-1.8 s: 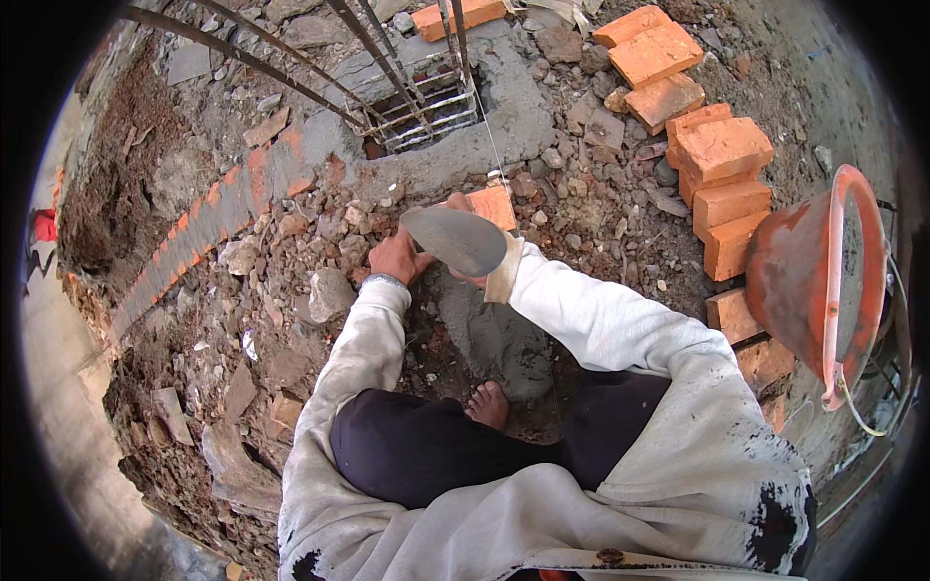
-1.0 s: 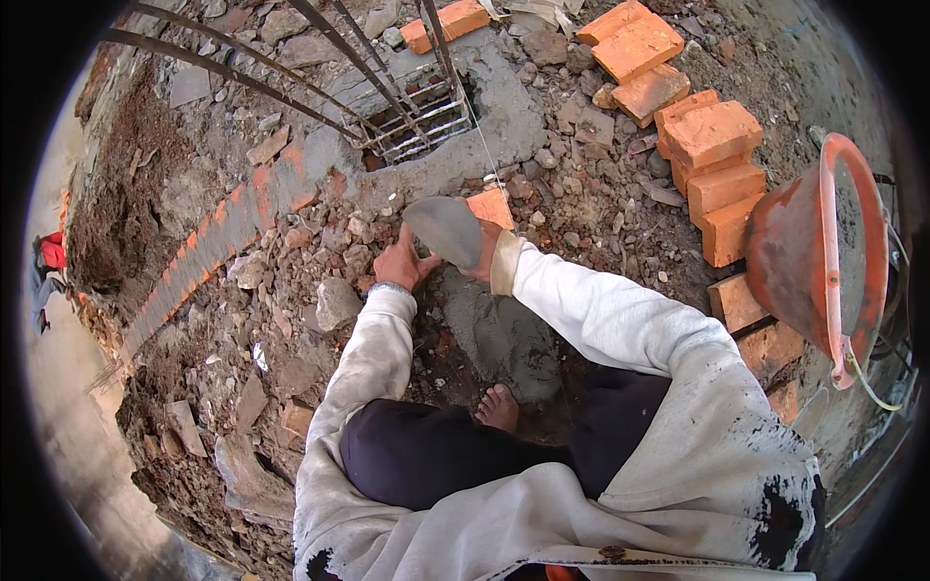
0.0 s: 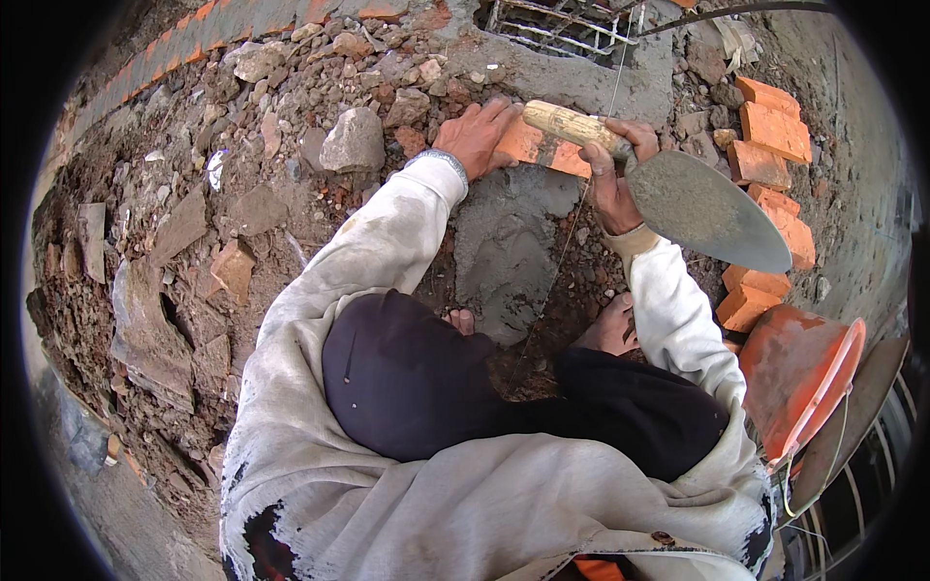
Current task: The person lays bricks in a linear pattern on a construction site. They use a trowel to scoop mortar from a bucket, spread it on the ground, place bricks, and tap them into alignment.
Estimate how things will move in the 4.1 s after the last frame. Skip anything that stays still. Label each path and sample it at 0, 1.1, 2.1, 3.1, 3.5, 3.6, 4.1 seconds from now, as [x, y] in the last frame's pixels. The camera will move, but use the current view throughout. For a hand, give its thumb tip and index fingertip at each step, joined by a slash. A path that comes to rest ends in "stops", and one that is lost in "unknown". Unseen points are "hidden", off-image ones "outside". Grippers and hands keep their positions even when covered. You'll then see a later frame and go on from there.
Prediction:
steel trowel with wooden handle: [680, 196] [747, 257] [741, 301] [719, 250] [710, 239] [738, 242] [625, 261]
orange brick: [776, 132] [776, 132] [746, 140] [532, 208] stops
left hand: [508, 156]/[518, 106] [723, 123]/[713, 91] [744, 156]/[731, 121] [511, 230]/[541, 177] [510, 230]/[542, 176] [505, 230]/[537, 176] [511, 226]/[520, 196]
right hand: [590, 144]/[612, 121] [703, 306]/[750, 266] [707, 359]/[738, 319] [685, 310]/[716, 269] [675, 305]/[698, 273] [670, 292]/[688, 264] [592, 253]/[599, 222]

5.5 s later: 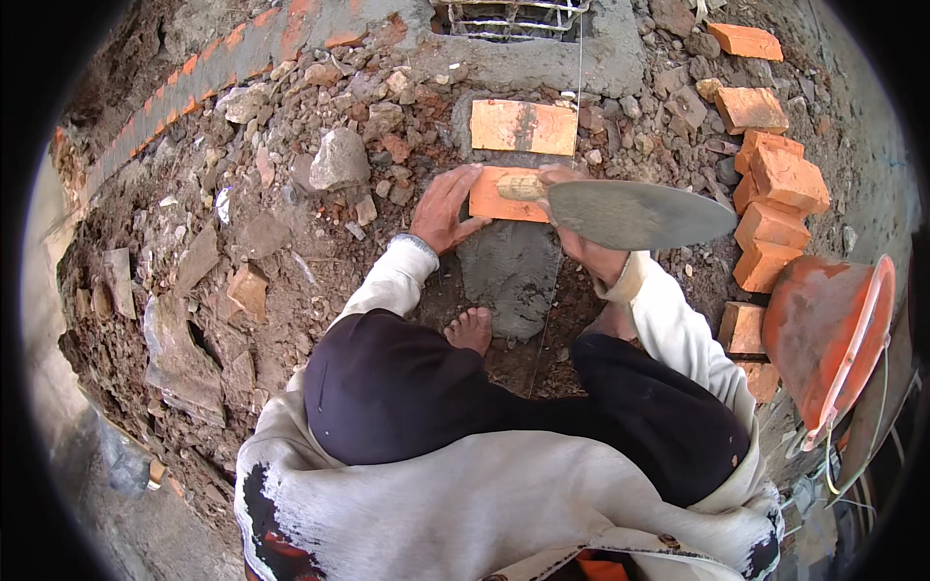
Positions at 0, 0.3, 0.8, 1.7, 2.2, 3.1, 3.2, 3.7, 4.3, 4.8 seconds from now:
steel trowel with wooden handle: [622, 212] [605, 197] [627, 146] [511, 202] [545, 202] [532, 212] [519, 207] [647, 325] [637, 467] [653, 434]
orange brick: [790, 179] [790, 179] [790, 179] [790, 179] [790, 179] [790, 179] [790, 179] [790, 179] [776, 162] [502, 253]
left hand: [489, 219]/[483, 163] [485, 217]/[481, 159] [480, 215]/[486, 161] [478, 215]/[484, 163] [503, 195]/[459, 190] [501, 194]/[461, 196] [500, 190]/[460, 191] [650, 184]/[624, 141] [760, 190]/[746, 137] [479, 278]/[496, 227]
right hand: [558, 202]/[554, 183] [548, 190]/[541, 170] [590, 223]/[595, 200] [539, 259]/[560, 253] [563, 273]/[573, 257] [541, 257]/[557, 250] [530, 258]/[547, 255] [654, 396]/[667, 376] [628, 509]/[638, 492] [627, 492]/[638, 475]

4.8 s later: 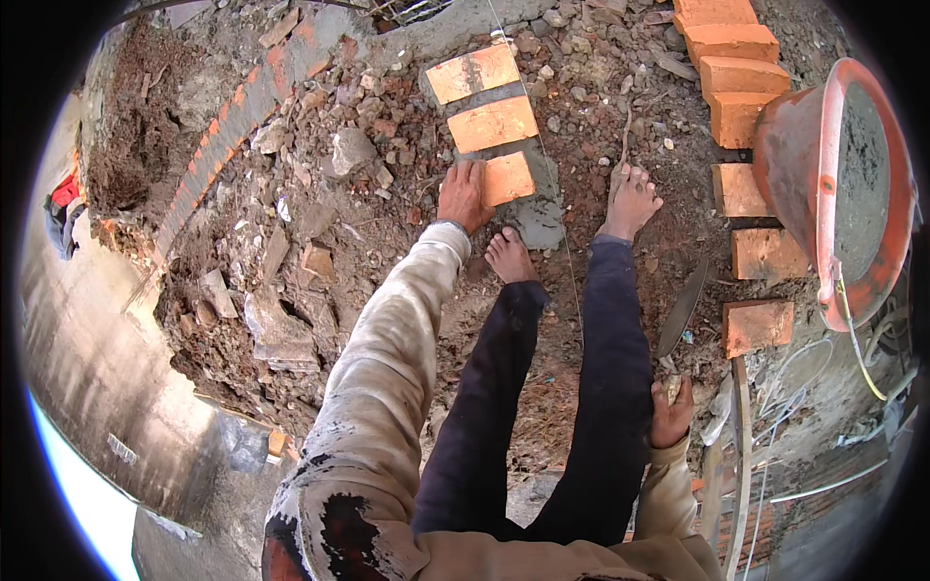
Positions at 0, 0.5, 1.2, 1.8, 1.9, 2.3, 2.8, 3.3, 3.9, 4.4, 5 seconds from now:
steel trowel with wooden handle: [679, 322] [667, 299] [549, 262] [551, 251] [554, 242] [564, 257] [563, 237] [555, 281] [544, 254] [528, 284] [518, 248]
left hand: [487, 206]/[483, 163] [506, 193]/[503, 148] [488, 184]/[477, 179] [493, 184]/[477, 186] [494, 179]/[476, 182] [495, 182]/[477, 185] [498, 184]/[479, 192] [494, 188]/[473, 191] [495, 191]/[477, 198] [487, 190]/[470, 194] [494, 183]/[478, 188]
right hand: [658, 386]/[671, 369] [660, 363]/[673, 348] [519, 218]/[511, 206] [522, 217]/[511, 204] [525, 207]/[515, 192] [520, 215]/[516, 203] [530, 203]/[523, 191] [529, 223]/[520, 210] [526, 218]/[525, 203] [501, 232]/[499, 218] [510, 210]/[505, 194]

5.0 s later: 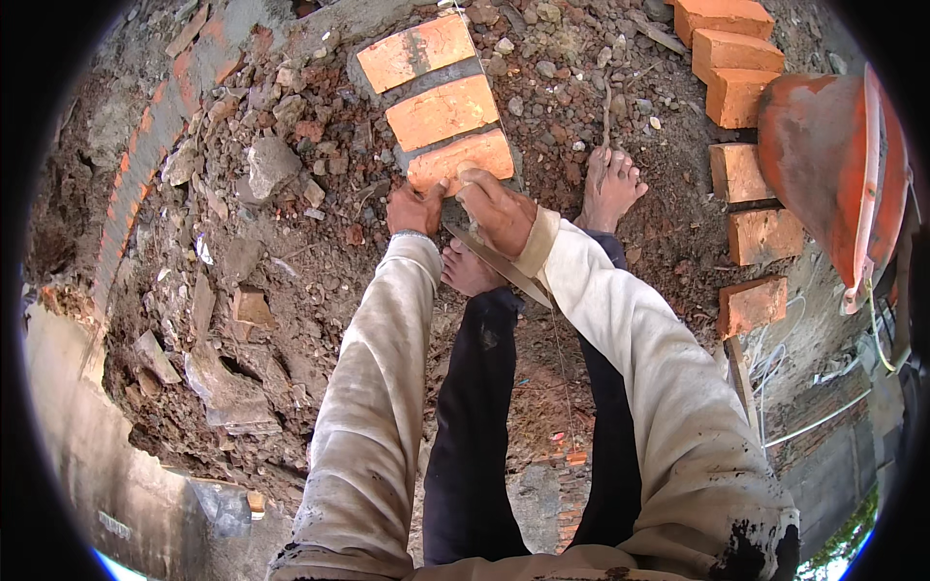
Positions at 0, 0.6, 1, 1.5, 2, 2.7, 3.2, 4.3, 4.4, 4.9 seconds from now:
steel trowel with wooden handle: [494, 257] [502, 215] [767, 296] [855, 234] [861, 263] [844, 249] [808, 223] [411, 89] [410, 136] [474, 52]
left hand: [447, 178]/[426, 185] [447, 179]/[424, 198] [443, 242]/[409, 221] [790, 260]/[744, 216] [830, 291]/[823, 238] [830, 161]/[811, 168] [756, 229]/[739, 203] [471, 395]/[460, 385] [482, 397]/[475, 388] [507, 388]/[504, 375]
right hand: [478, 210]/[471, 192] [489, 207]/[486, 187] [721, 415]/[755, 383] [855, 274]/[853, 268] [859, 267]/[850, 252] [839, 268]/[827, 241] [796, 312]/[795, 269] [457, 90]/[419, 113] [468, 168]/[453, 184] [516, 88]/[531, 82]

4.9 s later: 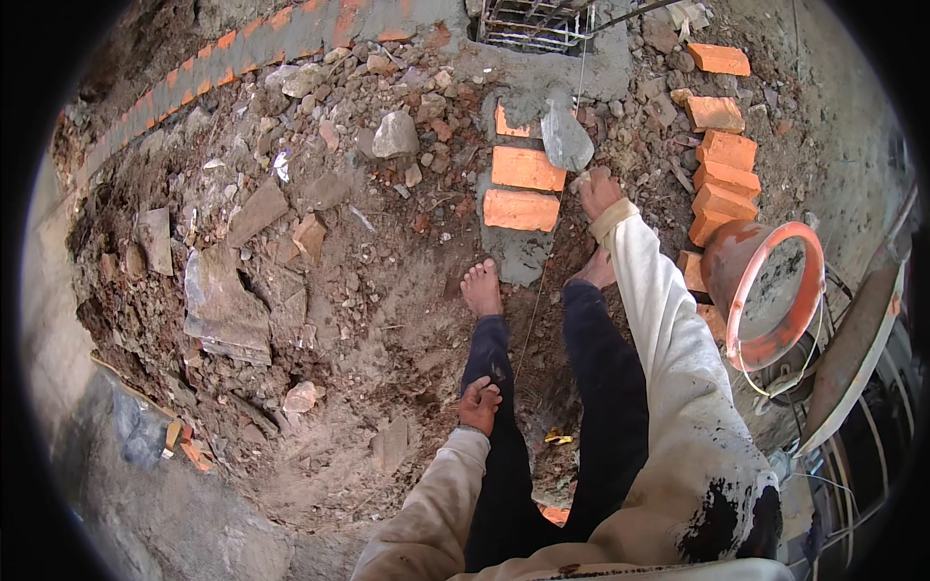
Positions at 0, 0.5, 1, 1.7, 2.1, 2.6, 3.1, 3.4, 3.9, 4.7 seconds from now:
steel trowel with wooden handle: [567, 142] [534, 139] [555, 144] [565, 92] [551, 109] [564, 123] [555, 126] [543, 145] [645, 258] [753, 320]
left hand: [492, 386]/[487, 378] [476, 387]/[472, 380] [478, 381]/[475, 373] [480, 383]/[477, 377] [492, 384]/[488, 378] [476, 385]/[472, 379] [461, 376]/[456, 370] [465, 378]/[460, 371] [462, 377]/[458, 370] [717, 316]/[701, 286]
right hand: [582, 179]/[590, 178] [543, 172]/[554, 177] [553, 181]/[564, 182] [594, 139]/[601, 122] [602, 150]/[599, 130] [600, 185]/[604, 163] [559, 174]/[571, 170] [534, 181]/[549, 186] [643, 339]/[649, 324] [753, 346]/[744, 350]

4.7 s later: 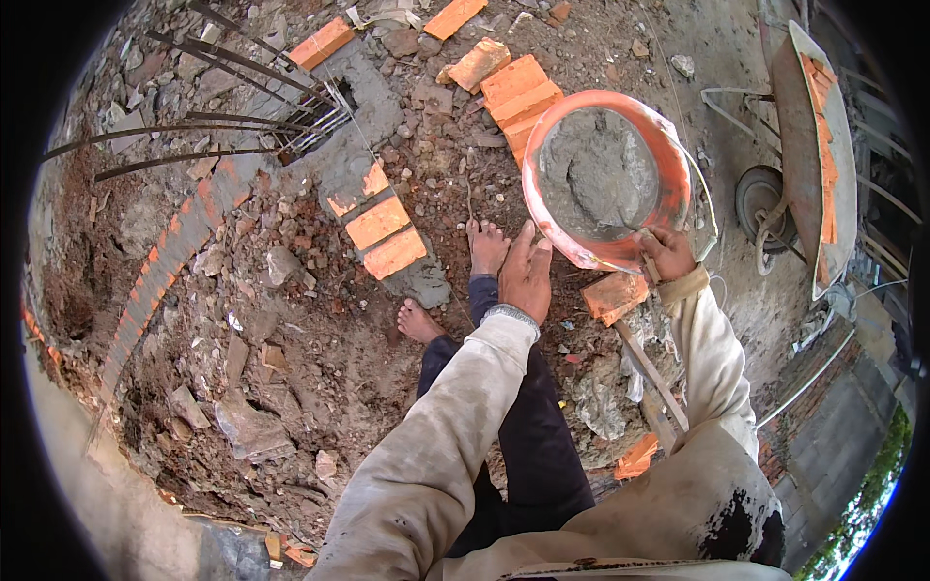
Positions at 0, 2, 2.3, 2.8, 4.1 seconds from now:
steel trowel with wooden handle: [622, 211] [377, 205] [367, 187] [389, 203] [378, 205]
left hand: [546, 244]/[526, 225] [434, 413]/[433, 408] [429, 407]/[429, 402] stops
right hand: [638, 235]/[635, 243] [433, 214]/[421, 199] [415, 192]/[401, 178] [442, 206]/[428, 191] [432, 219]/[419, 203]

